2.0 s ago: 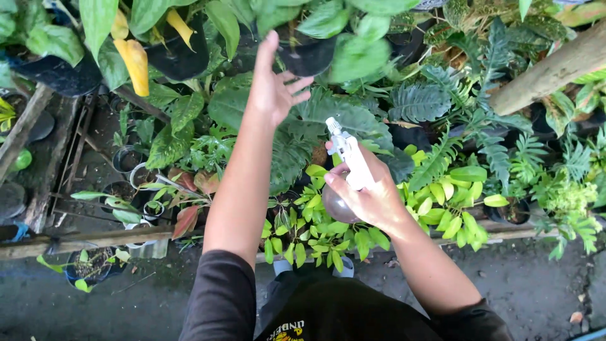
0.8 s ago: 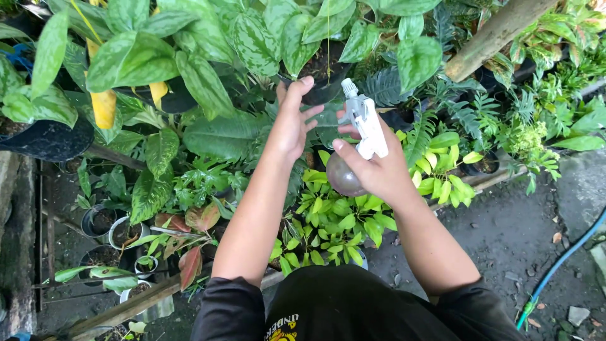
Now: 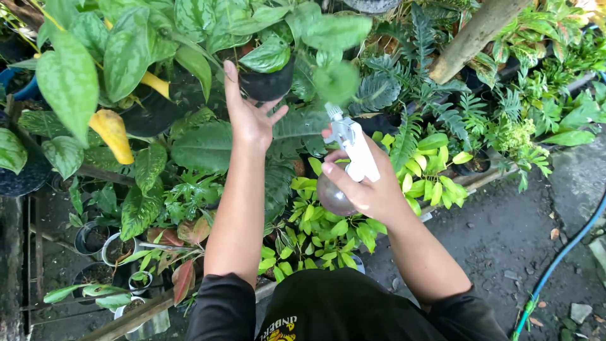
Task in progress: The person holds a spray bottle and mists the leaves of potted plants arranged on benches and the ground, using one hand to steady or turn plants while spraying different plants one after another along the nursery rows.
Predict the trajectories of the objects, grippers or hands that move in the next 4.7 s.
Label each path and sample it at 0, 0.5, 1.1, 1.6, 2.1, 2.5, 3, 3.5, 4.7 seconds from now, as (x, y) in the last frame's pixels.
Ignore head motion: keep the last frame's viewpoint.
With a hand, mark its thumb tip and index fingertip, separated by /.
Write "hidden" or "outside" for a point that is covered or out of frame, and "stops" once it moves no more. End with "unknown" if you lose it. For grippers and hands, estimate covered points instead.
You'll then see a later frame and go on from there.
spray bottle with white trigger and round pink body: (345, 169) (372, 168) (337, 158) (337, 149) (331, 148) (337, 168) (313, 191) (309, 226) (465, 32)
black hanging pot with silver-mottled green pothos: (266, 64) (270, 66) (286, 90) (288, 88) (278, 85) (289, 83) (264, 63) stops
left hand: (226, 71)/(244, 72) (220, 54)/(258, 60) (229, 59)/(261, 58) (246, 70)/(287, 77) (242, 72)/(280, 74) (265, 85)/(269, 84) (278, 174)/(279, 151) (289, 224)/(313, 223) outside
right hand: (328, 169)/(332, 129) (353, 170)/(356, 132) (318, 160)/(320, 137) (318, 142)/(324, 111) (311, 134)/(318, 110) (319, 168)/(327, 139) (296, 192)/(301, 167) (292, 230)/(294, 204) (445, 41)/outside

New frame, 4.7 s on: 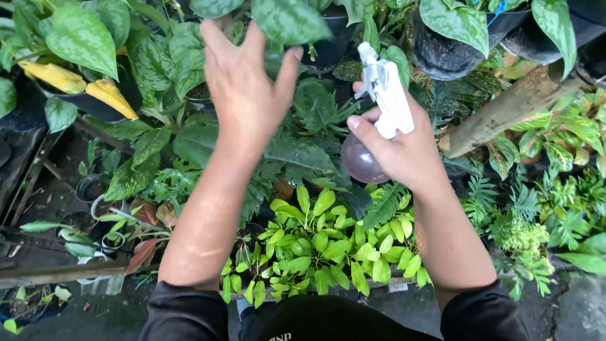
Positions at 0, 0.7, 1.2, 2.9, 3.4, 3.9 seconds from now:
spray bottle with white trigger and round pink body: (377, 121) (374, 86) (373, 81) (358, 93) (358, 96) (398, 139)
left hand: (296, 54)/(272, 20) (321, 31)/(297, 10) (303, 2)/outside (333, 24)/(318, 4) unknown
right hand: (354, 124)/(363, 81) (347, 83)/(358, 50) (342, 71)/(351, 60) (339, 67)/(339, 63) (355, 51)/(345, 43) (382, 120)/(385, 92)

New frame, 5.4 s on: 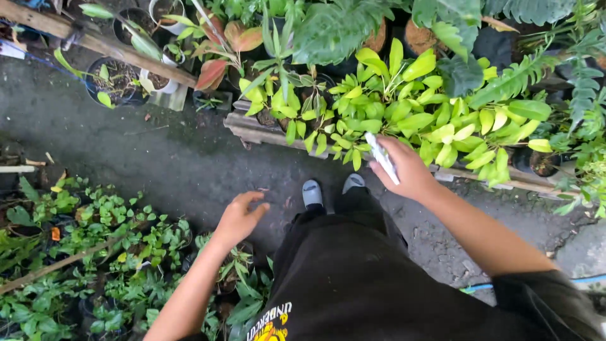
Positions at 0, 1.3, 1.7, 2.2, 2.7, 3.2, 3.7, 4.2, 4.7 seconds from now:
spray bottle with white trigger and round pink body: (383, 163) (328, 94) (313, 104) (321, 112) (329, 113) (337, 107) (335, 115) (323, 118) (293, 115)
left hand: (268, 205)/(263, 193) (301, 57)/(291, 50) (305, 71)/(300, 54) (307, 79)/(299, 61) (318, 82)/(307, 54) (318, 87)/(309, 57) (323, 95)/(321, 91) (303, 96)/(301, 90) (255, 69)/(248, 72)
right hand: (371, 166)/(375, 140) (320, 92)/(327, 76) (305, 97)/(311, 92) (313, 106)/(318, 102) (320, 107)/(327, 100) (328, 103)/(335, 90) (327, 111)/(332, 99) (314, 116)/(319, 103) (283, 113)/(287, 100)

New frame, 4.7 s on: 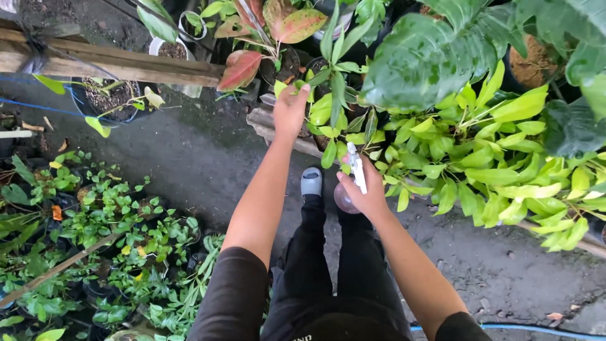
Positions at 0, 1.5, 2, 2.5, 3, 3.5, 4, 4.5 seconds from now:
spray bottle with white trigger and round pink body: (352, 180) (351, 180) (354, 188) (362, 191) (356, 181) (353, 182) (364, 185) (396, 189)
left hand: (305, 89)/(294, 89) (329, 129)/(313, 114) (344, 110)/(349, 113) (339, 107)/(349, 106) (315, 104)/(317, 103) (321, 109)/(325, 109) (343, 162)/(346, 161) (366, 113)/(363, 105)
right hand: (341, 175)/(348, 155) (340, 172)/(349, 164) (343, 181)/(353, 173) (351, 183)/(359, 173) (345, 176)/(354, 170) (342, 174)/(352, 166) (353, 176)/(364, 169) (386, 181)/(398, 168)

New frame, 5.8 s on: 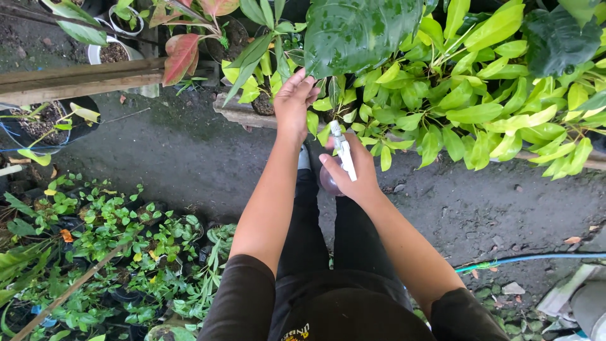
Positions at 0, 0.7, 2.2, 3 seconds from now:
spray bottle with white trigger and round pink body: (339, 161) (342, 161) (347, 222) (240, 231)
left hand: (309, 80)/(308, 69) (306, 97)/(302, 85) (329, 205)/(355, 212) (218, 214)/(237, 196)
right hand: (324, 157)/(333, 144) (326, 157)/(337, 137) (323, 253)/(344, 208) (201, 251)/(213, 225)

